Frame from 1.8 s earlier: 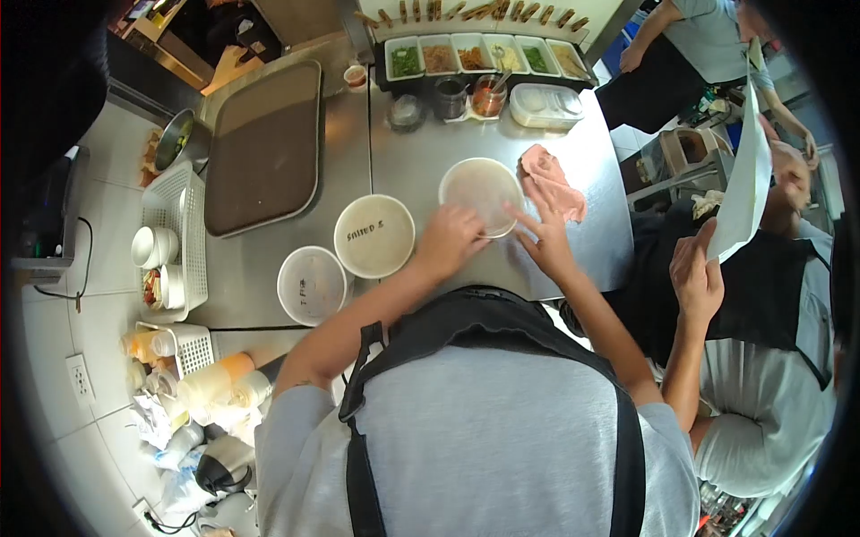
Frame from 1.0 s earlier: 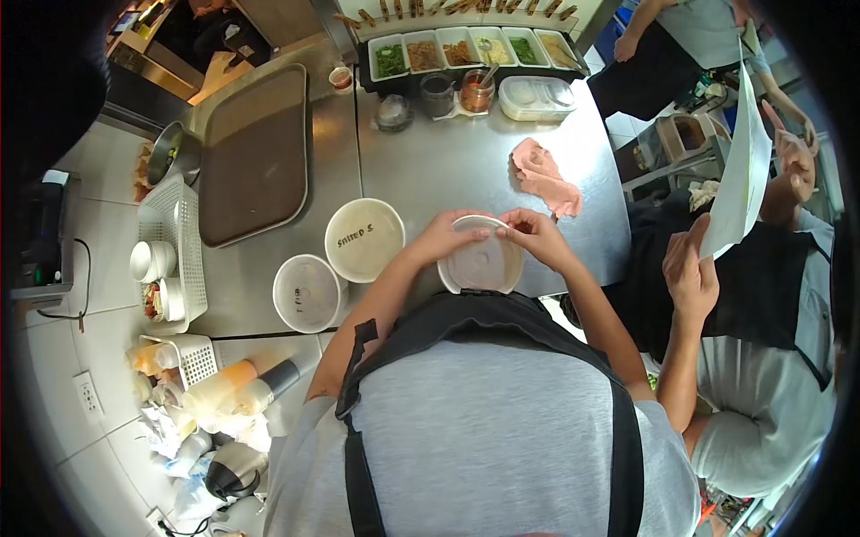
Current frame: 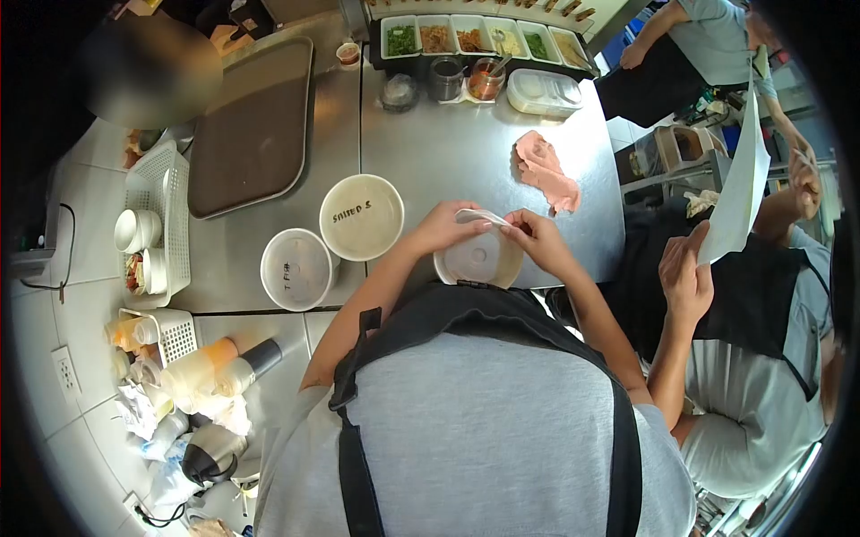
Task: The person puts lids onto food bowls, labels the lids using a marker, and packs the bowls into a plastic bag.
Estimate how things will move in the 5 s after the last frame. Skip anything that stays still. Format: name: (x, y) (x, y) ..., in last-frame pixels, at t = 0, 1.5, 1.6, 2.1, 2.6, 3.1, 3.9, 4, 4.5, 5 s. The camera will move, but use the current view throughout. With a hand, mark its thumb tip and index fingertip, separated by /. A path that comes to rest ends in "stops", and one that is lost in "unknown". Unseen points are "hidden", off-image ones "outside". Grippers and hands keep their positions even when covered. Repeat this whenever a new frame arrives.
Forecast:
white paper bowl of pinkish food with clear lid: (477, 252) (367, 465) (363, 463) (357, 473) (362, 469) (357, 460) (351, 469) stops
left hand: (488, 225)/(486, 218) (341, 469)/(333, 460) (340, 466)/(332, 457) (334, 479)/(330, 468) (339, 475)/(331, 464) (332, 465)/(327, 452) (329, 476)/(326, 466) (330, 477)/(328, 466) stops
right hand: (503, 229)/(503, 224) (338, 448)/(335, 441) (336, 448)/(331, 444) (330, 454)/(329, 448) (330, 463)/(326, 455) (325, 449)/(322, 445) (325, 458)/(322, 452) (327, 460)/(322, 453) (331, 465)/(330, 460) (331, 466)/(332, 460)

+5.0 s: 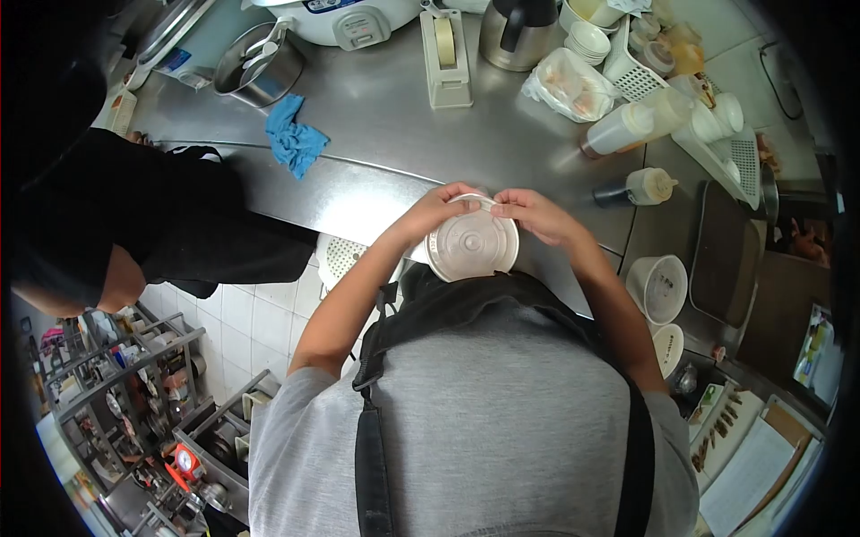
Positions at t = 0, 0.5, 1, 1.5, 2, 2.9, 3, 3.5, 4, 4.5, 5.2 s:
white paper bowl of pinkish food with clear lid: (473, 239) (468, 241) (472, 236) (487, 207) (487, 207) (487, 207) (487, 207) (485, 200) (492, 201) (518, 187) (507, 180)
white marker pen: hidden hidden hidden (430, 4) (430, 4) (430, 4) (430, 4) (430, 4) (430, 4) (430, 4) (509, 110)
strip of clear tape: hidden hidden hidden hidden (440, 84) (432, 173) (421, 185) hidden hidden hidden hidden
left hand: (475, 205)/(476, 203) (467, 206)/(464, 203) (467, 189)/(469, 181) (427, 117)/(436, 121) (434, 75)/(444, 91) (393, 156)/(402, 158) (401, 181)/(408, 180) (440, 194)/(429, 199) (441, 206)/(430, 186) (482, 189)/(471, 153) (560, 187)/(567, 160)
right hand: (493, 212)/(491, 211) (480, 209)/(482, 202) (491, 196)/(485, 188) (490, 114)/(492, 101) (446, 84)/(446, 86) (542, 199)/(548, 207) (549, 190)/(557, 196) (523, 194)/(523, 191) (531, 191)/(529, 180) (558, 177)/(544, 168) (555, 198)/(561, 189)

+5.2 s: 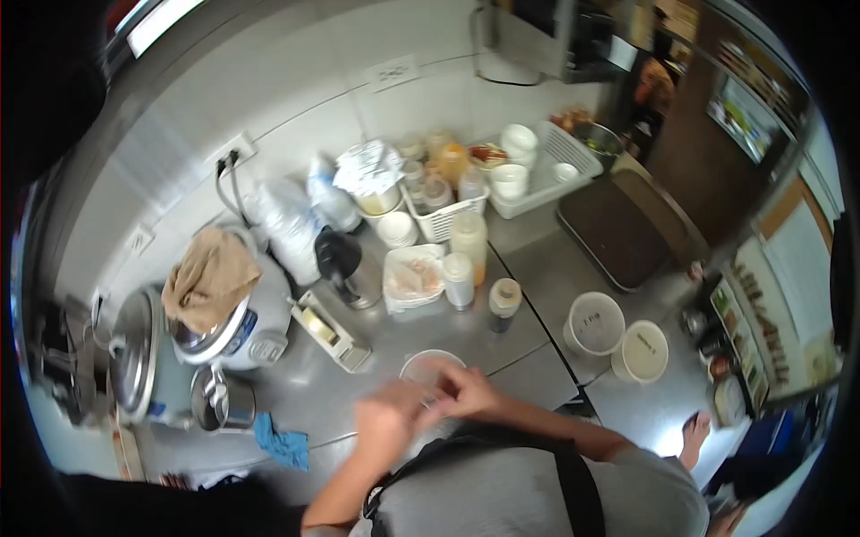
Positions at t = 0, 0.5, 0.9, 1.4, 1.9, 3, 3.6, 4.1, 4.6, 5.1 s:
white marker pen: (383, 342) (472, 373) (444, 345) (445, 353) (433, 352) (433, 358) (436, 356) (441, 354) (451, 347) (447, 350)
black marker cap: hidden (462, 424) (415, 422) (439, 418) stops
left hand: (423, 394)/(413, 378) (473, 431)/(464, 427) (436, 431)/(415, 416) (455, 439)/(434, 425) (451, 438)/(435, 425) (441, 433)/(429, 416) (438, 428)/(419, 402) stops
right hand: (437, 391)/(436, 382) (454, 400)/(462, 406) (424, 379)/(424, 375) (419, 386)/(422, 376) (409, 382)/(423, 379) (413, 380)/(426, 376) (419, 379)/(430, 373) (420, 376)/(432, 372) (425, 369)/(437, 365) (425, 368)/(435, 364)

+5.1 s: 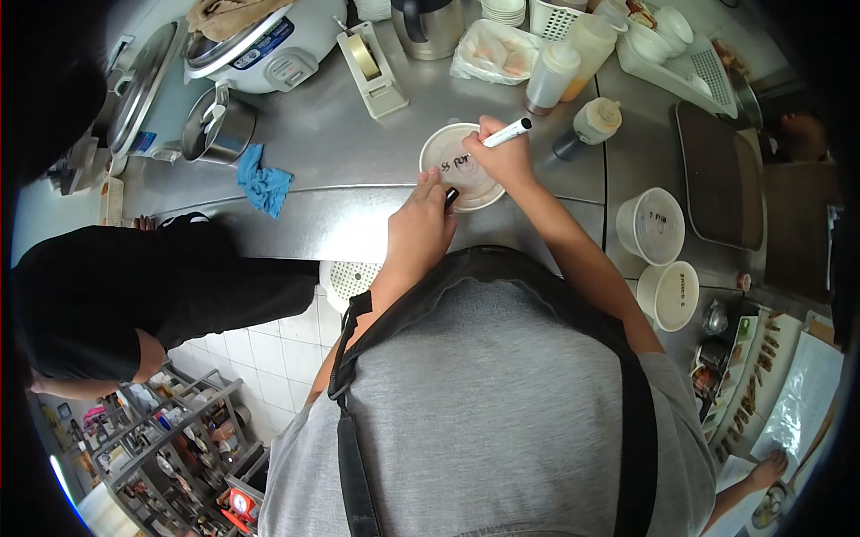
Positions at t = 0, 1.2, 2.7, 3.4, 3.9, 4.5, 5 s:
white marker pen: (503, 136) (502, 154) (348, 19) stops
black marker cap: (450, 197) (425, 181) hidden hidden hidden hidden hidden
left hand: (446, 213)/(440, 172) (447, 185)/(425, 190) unknown
right hand: (467, 140)/(480, 143) (487, 134)/(477, 162) (346, 54)/(365, 53) (405, 173)/(410, 182) outside unknown

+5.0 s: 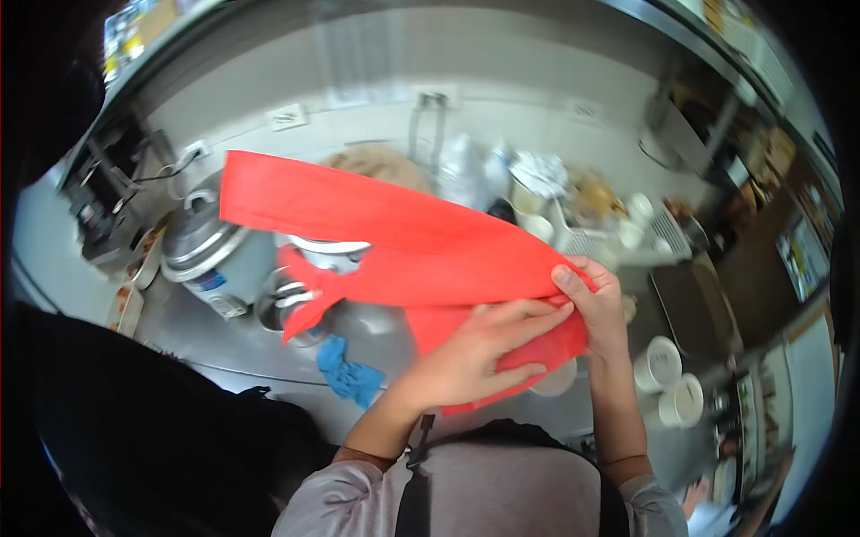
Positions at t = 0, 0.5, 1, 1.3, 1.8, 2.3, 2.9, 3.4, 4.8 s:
cream lidded bowl labelled FRIED R: (683, 401) (683, 401) (683, 401) (683, 401) (683, 401) (683, 401) (683, 401) (683, 401) (683, 463)
red plastic carrier bag: (437, 268) (639, 408) (663, 488) (660, 500) (719, 470) (666, 474) (660, 458) (679, 473) (708, 444)
left hand: (530, 358)/(549, 287) (600, 391)/(588, 395) (652, 497)/(655, 489) (653, 481)/(646, 480) (717, 460)/(730, 444) (643, 419)/(674, 400) (623, 416)/(637, 410) (652, 454)/(654, 451) (687, 426)/(709, 412)
right hand: (554, 279)/(545, 260) (703, 395)/(706, 396) (655, 490)/(656, 497) (672, 512)/(673, 521) (705, 512)/(743, 486) (689, 496)/(687, 492) (675, 506)/(688, 479) (702, 414)/(706, 405) (699, 468)/(697, 466)

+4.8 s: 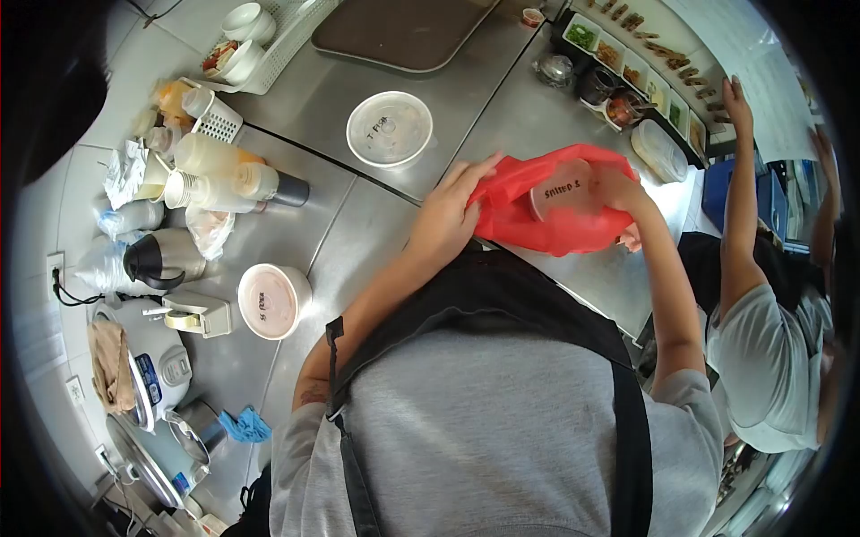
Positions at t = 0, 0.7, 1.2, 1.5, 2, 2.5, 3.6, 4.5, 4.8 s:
white paper bowl of pinkish food with clear lid: (273, 301) (273, 301) (273, 301) (273, 301) (273, 301) (273, 301) (273, 301) (490, 200) (507, 171)
cream lidded bowl labelled FRIED R: (564, 192) (563, 214) (570, 197) hidden hidden hidden hidden hidden hidden
white bowl with labelled translucent lid: (390, 130) (390, 130) (390, 130) (390, 130) (503, 146) (526, 194) hidden hidden hidden
red plastic carrier bag: (544, 204) (514, 204) (528, 215) (525, 220) (521, 224) (509, 210) (459, 201) (476, 200) (515, 196)
left hand: (476, 202)/(499, 154) (413, 177)/(428, 155) (501, 251)/(491, 224) (470, 244)/(475, 264) (436, 218)/(448, 195) (443, 145)/(403, 75) (412, 266)/(422, 247) (400, 176)/(422, 147) (460, 210)/(464, 155)
right hand: (594, 185)/(591, 178) (590, 209)/(598, 195) (512, 120)/(520, 118) (417, 129)/(423, 118) (553, 132)/(524, 93) (530, 188)/(513, 181) (271, 276)/(247, 253) (528, 191)/(517, 193) (538, 160)/(524, 142)

